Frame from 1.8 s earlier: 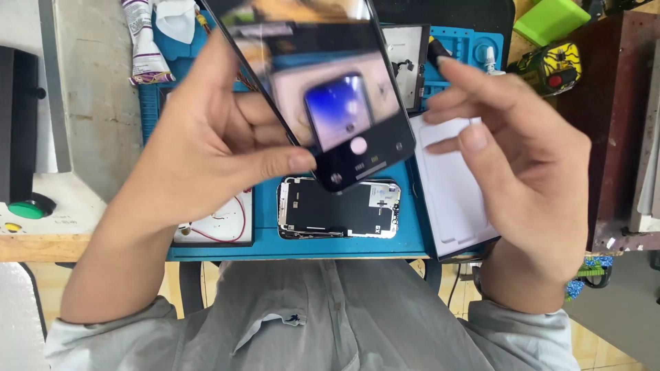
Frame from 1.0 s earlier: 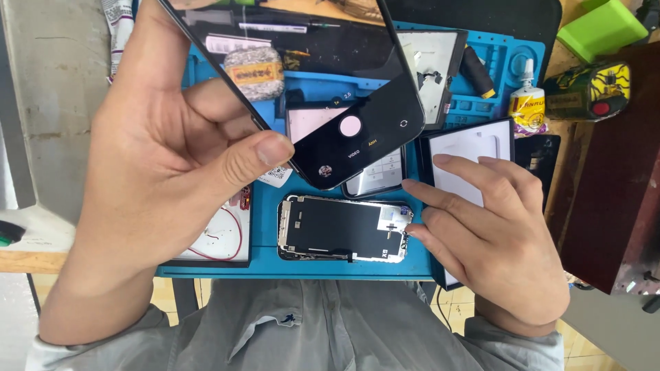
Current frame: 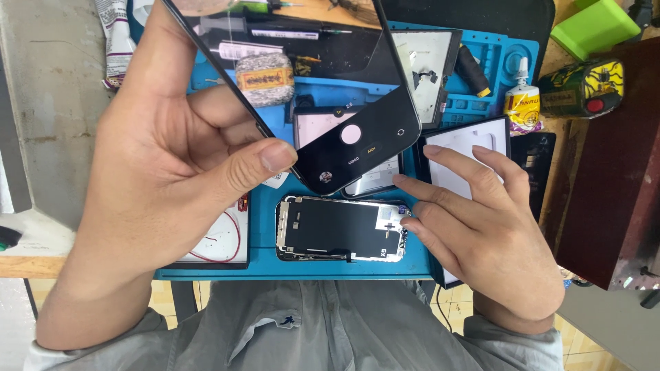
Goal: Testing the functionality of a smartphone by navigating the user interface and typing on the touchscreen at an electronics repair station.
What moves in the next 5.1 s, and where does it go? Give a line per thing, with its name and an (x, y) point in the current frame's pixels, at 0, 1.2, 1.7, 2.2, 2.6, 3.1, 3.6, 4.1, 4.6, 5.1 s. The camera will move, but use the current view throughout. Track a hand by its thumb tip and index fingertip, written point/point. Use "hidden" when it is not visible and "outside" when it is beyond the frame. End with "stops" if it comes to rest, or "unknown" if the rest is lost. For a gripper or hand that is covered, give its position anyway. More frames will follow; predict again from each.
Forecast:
black smartphone: (304, 64) (303, 66) (300, 65) (301, 67) (306, 81) (265, 48) (272, 51) (288, 59) (380, 145) (367, 134)
left hand: (288, 151)/outside (287, 152)/outside (281, 148)/outside (282, 151)/outside (291, 167)/outside (240, 110)/outside (252, 115)/outside (282, 153)/outside (339, 244)/(356, 98) (323, 211)/(289, 44)
right hand: (401, 219)/(413, 206) (402, 220)/(411, 209) (406, 216)/(418, 212) (408, 218)/(419, 216) (467, 211)/(457, 189) (438, 206)/(432, 189) (410, 213)/(406, 183) (428, 210)/(422, 178) (477, 262)/(512, 120) (439, 203)/(430, 112)

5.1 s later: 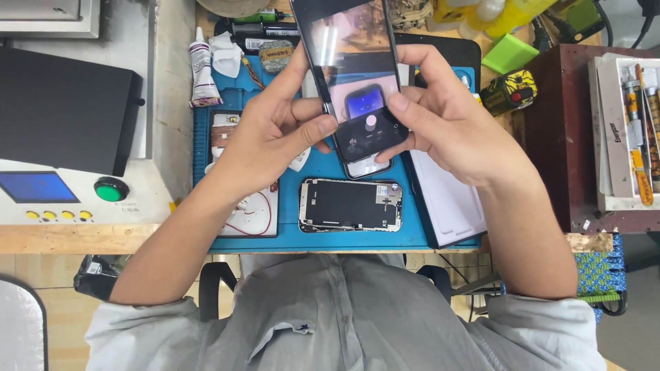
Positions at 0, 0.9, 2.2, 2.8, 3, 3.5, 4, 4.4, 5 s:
black smartphone: (351, 72) (381, 94) (384, 94) (379, 89) (380, 88) (378, 86) (382, 91) (390, 98) (379, 79)
left hand: (330, 121)/(310, 36) (361, 183)/(335, 57) (357, 184)/(337, 62) (358, 179)/(330, 53) (359, 180)/(330, 54) (356, 181)/(330, 53) (357, 186)/(333, 60) (357, 191)/(342, 68) (360, 179)/(323, 47)
right hand: (392, 99)/(383, 63) (397, 117)/(405, 78) (389, 149)/(405, 86) (378, 165)/(398, 61) (376, 164)/(398, 59) (394, 146)/(400, 60) (406, 129)/(406, 81) (455, 85)/(417, 93) (476, 83)/(408, 72)

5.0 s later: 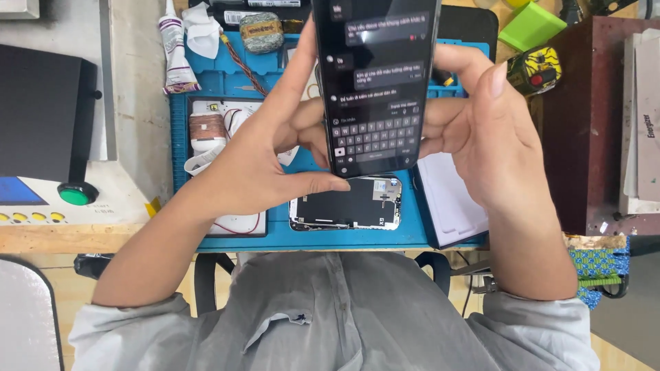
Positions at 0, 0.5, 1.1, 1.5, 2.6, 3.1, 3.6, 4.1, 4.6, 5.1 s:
black smartphone: (375, 67) (307, 34) (325, 27) (403, 98) (403, 104) (398, 94) (397, 94) (391, 91) (384, 90) (385, 90)
left hand: (353, 185)/(306, 25) (319, 120)/outside (329, 130)/outside (357, 194)/(351, 51) (353, 199)/(350, 56) (355, 196)/(341, 46) (358, 196)/(340, 42) (356, 196)/(333, 43) (357, 199)/(326, 41) (358, 200)/(324, 39)
right hand: (499, 78)/(412, 56) (444, 62)/(430, 47) (435, 71)/(426, 46) (422, 135)/(439, 29) (476, 78)/(436, 72) (428, 119)/(427, 51) (427, 123)/(428, 44) (389, 148)/(430, 23) (398, 140)/(434, 21) (404, 137)/(431, 22)

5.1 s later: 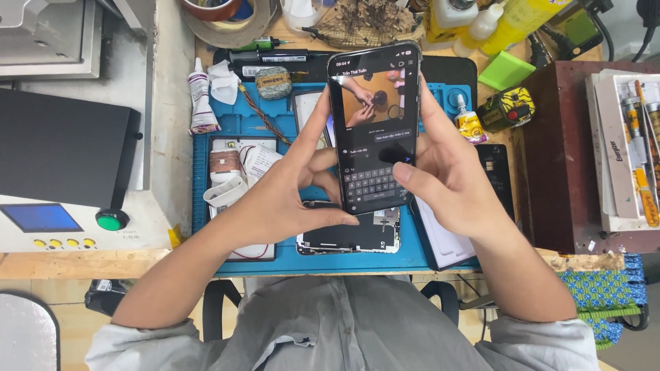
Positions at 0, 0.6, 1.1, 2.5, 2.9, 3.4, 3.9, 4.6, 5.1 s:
right hand: (392, 164)/(408, 75) (356, 185)/(410, 78) (372, 177)/(406, 78) (377, 181)/(415, 73) (370, 184)/(415, 74) (392, 182)/(418, 76) (395, 189)/(418, 76) (393, 172)/(418, 77) (400, 186)/(420, 78)

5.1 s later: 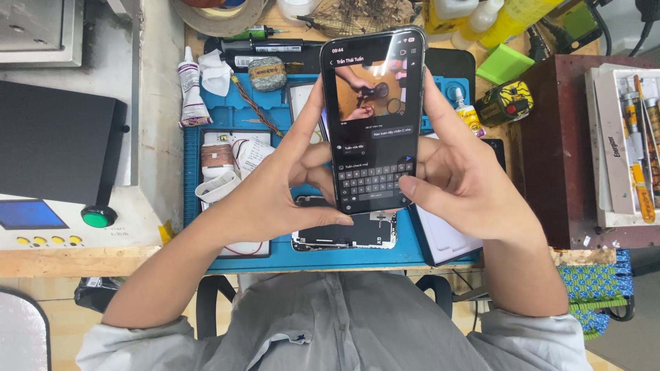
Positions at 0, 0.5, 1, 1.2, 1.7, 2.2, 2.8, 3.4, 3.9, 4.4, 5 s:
black smartphone: (372, 120) (374, 120) (373, 119) (372, 119) (379, 126) (377, 127) (376, 124) (376, 123) (353, 99) (338, 90) (335, 88)
left hand: (350, 222)/(319, 81) (349, 222)/(320, 80) (350, 221)/(320, 84) (355, 219)/(319, 85) (359, 222)/(324, 99) (357, 219)/(324, 101) (357, 217)/(322, 90) (356, 217)/(321, 93) (343, 192)/(291, 63) (331, 175)/(272, 59) (334, 172)/(268, 54)
right hand: (398, 183)/(419, 71) (403, 190)/(420, 74) (386, 187)/(417, 67) (380, 178)/(415, 70) (361, 179)/(411, 77) (357, 182)/(409, 80) (378, 168)/(412, 73) (371, 169)/(414, 76) (436, 128)/(406, 74) (431, 127)/(407, 82) (414, 126)/(413, 69)

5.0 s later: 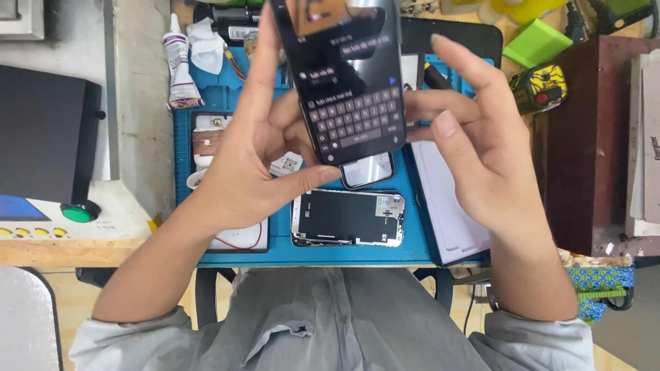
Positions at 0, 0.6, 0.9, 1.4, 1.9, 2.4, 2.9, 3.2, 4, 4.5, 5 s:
black smartphone: (343, 70) (379, 80) (380, 80) (387, 85) (392, 97) (401, 112) (381, 93) (382, 94) (377, 92) (375, 94) (377, 133)
left hand: (339, 170)/(263, 24) (352, 198)/(307, 46) (352, 200)/(312, 48) (353, 203)/(318, 54) (354, 213)/(324, 65) (355, 218)/(338, 77) (352, 215)/(315, 57) (354, 213)/(317, 56) (354, 213)/(314, 48) (351, 213)/(313, 48) (353, 199)/(327, 91)
right hand: (437, 120)/(440, 49) (422, 163)/(442, 51) (420, 164)/(444, 51) (431, 148)/(445, 62) (434, 145)/(450, 77) (434, 140)/(457, 103) (414, 194)/(437, 65) (395, 201)/(427, 61) (399, 195)/(425, 56) (414, 189)/(428, 61) (419, 164)/(422, 82)

